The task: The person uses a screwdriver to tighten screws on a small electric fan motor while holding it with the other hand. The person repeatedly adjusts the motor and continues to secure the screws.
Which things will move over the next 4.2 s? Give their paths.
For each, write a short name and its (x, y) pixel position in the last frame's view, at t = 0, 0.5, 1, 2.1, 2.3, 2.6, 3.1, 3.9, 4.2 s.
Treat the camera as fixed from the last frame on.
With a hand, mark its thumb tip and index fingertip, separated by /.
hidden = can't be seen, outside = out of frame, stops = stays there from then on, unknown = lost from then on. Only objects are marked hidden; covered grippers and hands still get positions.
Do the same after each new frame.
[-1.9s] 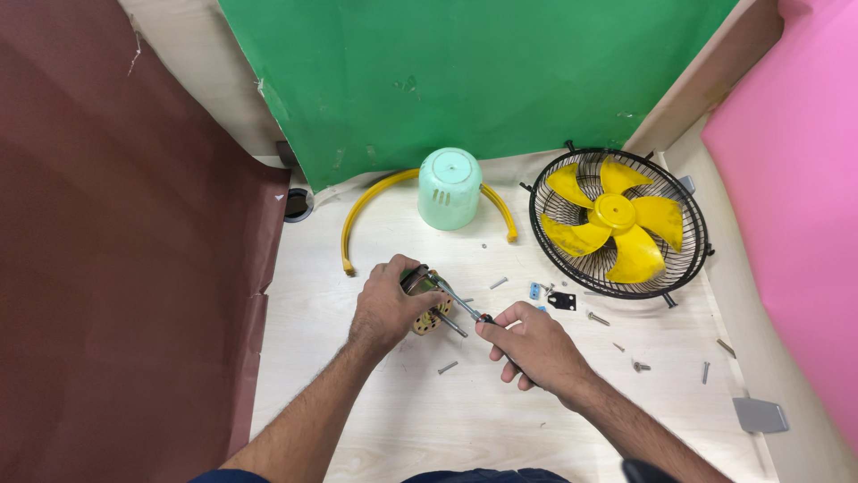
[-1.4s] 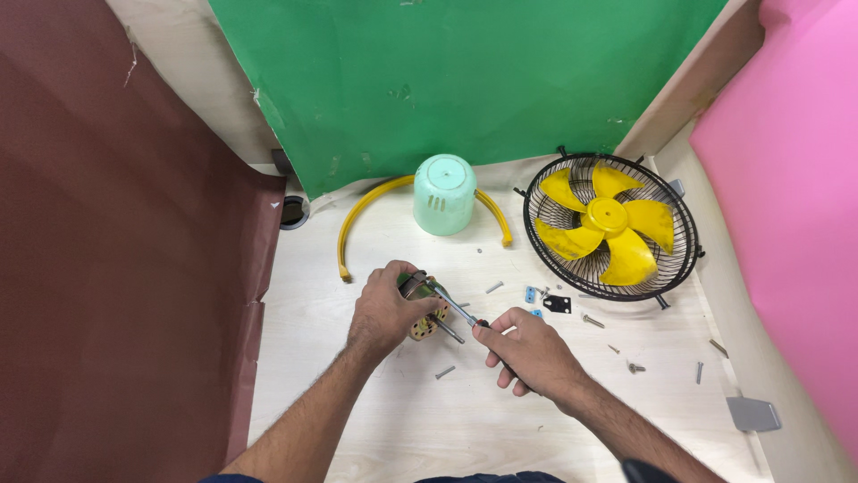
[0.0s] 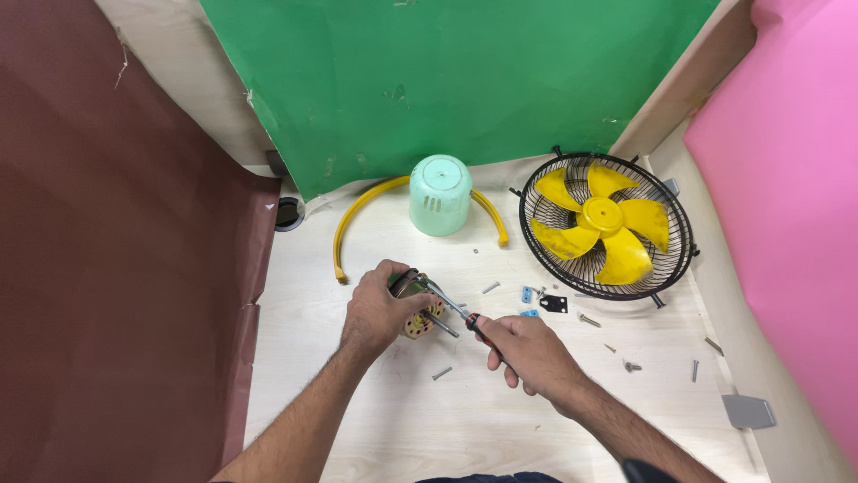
right hand: (479, 326)/(488, 354) (485, 328)/(493, 354) (486, 327)/(495, 351) (490, 328)/(501, 351) (485, 352)/(501, 337) (491, 335)/(496, 356) (490, 331)/(493, 357) (486, 356)/(500, 341) (490, 334)/(493, 355)

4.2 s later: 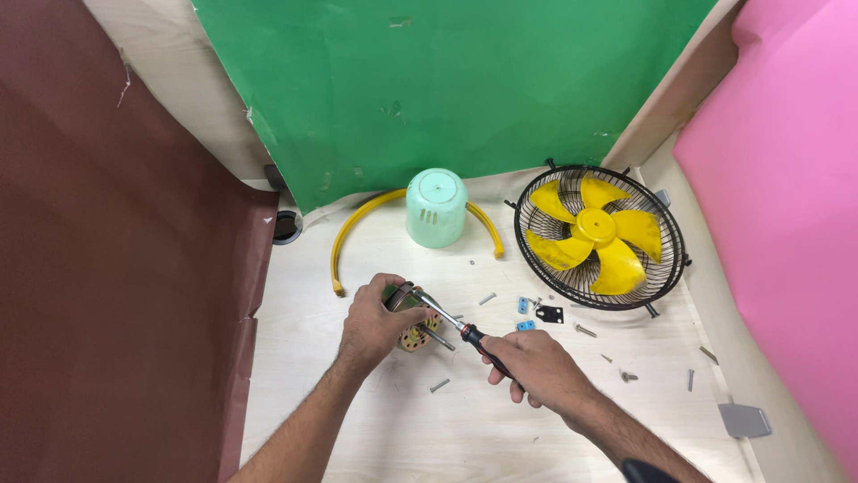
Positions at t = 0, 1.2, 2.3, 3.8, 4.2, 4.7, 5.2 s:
right hand: (487, 347)/(491, 368) (484, 345)/(489, 370) (480, 356)/(493, 358) (475, 362)/(492, 357) (482, 348)/(489, 371) (485, 347)/(493, 373) (478, 355)/(488, 365)

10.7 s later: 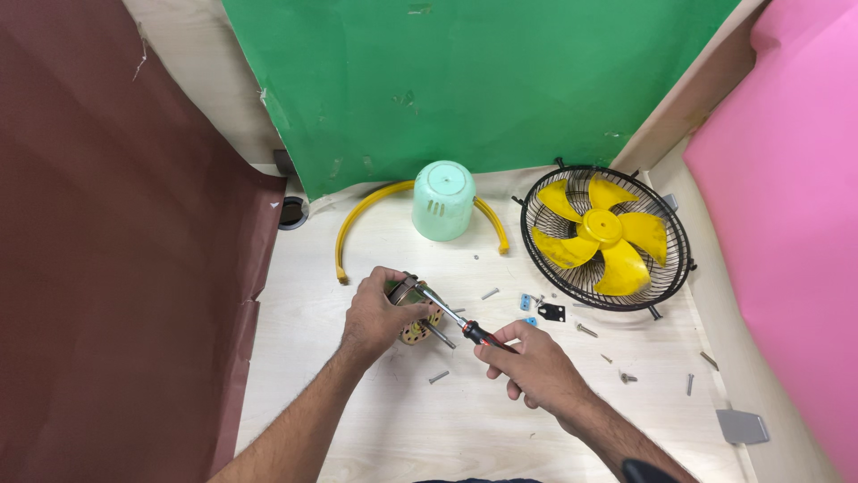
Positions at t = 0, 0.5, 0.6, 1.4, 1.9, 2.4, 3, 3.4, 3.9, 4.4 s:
right hand: (480, 351)/(494, 357) (480, 350)/(493, 357) (487, 338)/(490, 364) (477, 350)/(491, 356) (475, 335)/(485, 351) (470, 326)/(473, 355) (464, 339)/(475, 355) (464, 343)/(476, 353) stops

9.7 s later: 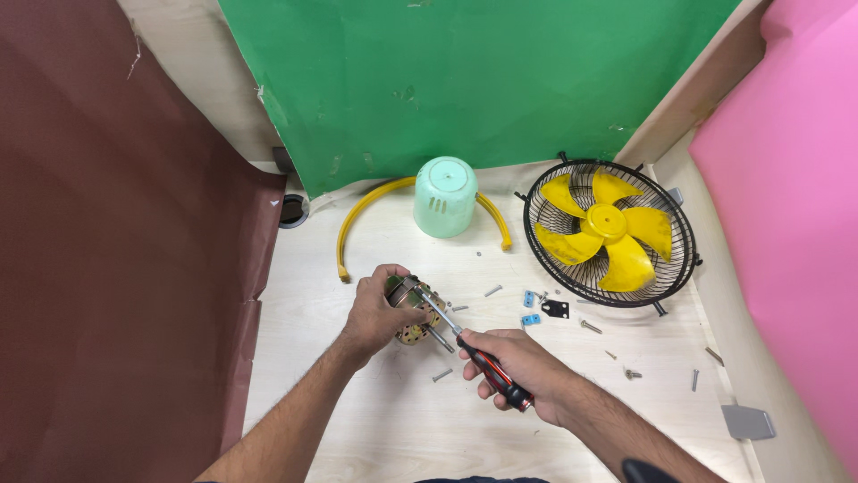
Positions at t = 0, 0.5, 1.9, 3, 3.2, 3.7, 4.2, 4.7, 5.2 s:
black and red screwdriver: (468, 343) (469, 348) (469, 342) (470, 348) (483, 349) (506, 356) (506, 364) (507, 363) (511, 370)
left hand: (428, 318)/(406, 278) (426, 327)/(401, 286) (429, 317)/(407, 283) (433, 325)/(406, 285) (431, 322)/(403, 280) (422, 301)/(396, 274) (434, 334)/(407, 287) (434, 350)/(420, 286) (422, 359)/(397, 288)
right hand: (467, 333)/(467, 361) (470, 335)/(466, 364) (470, 325)/(464, 359) (471, 335)/(463, 366) (483, 334)/(475, 366) (502, 349)/(500, 378) (498, 370)/(507, 390) (498, 371)/(508, 389) (500, 376)/(510, 396)

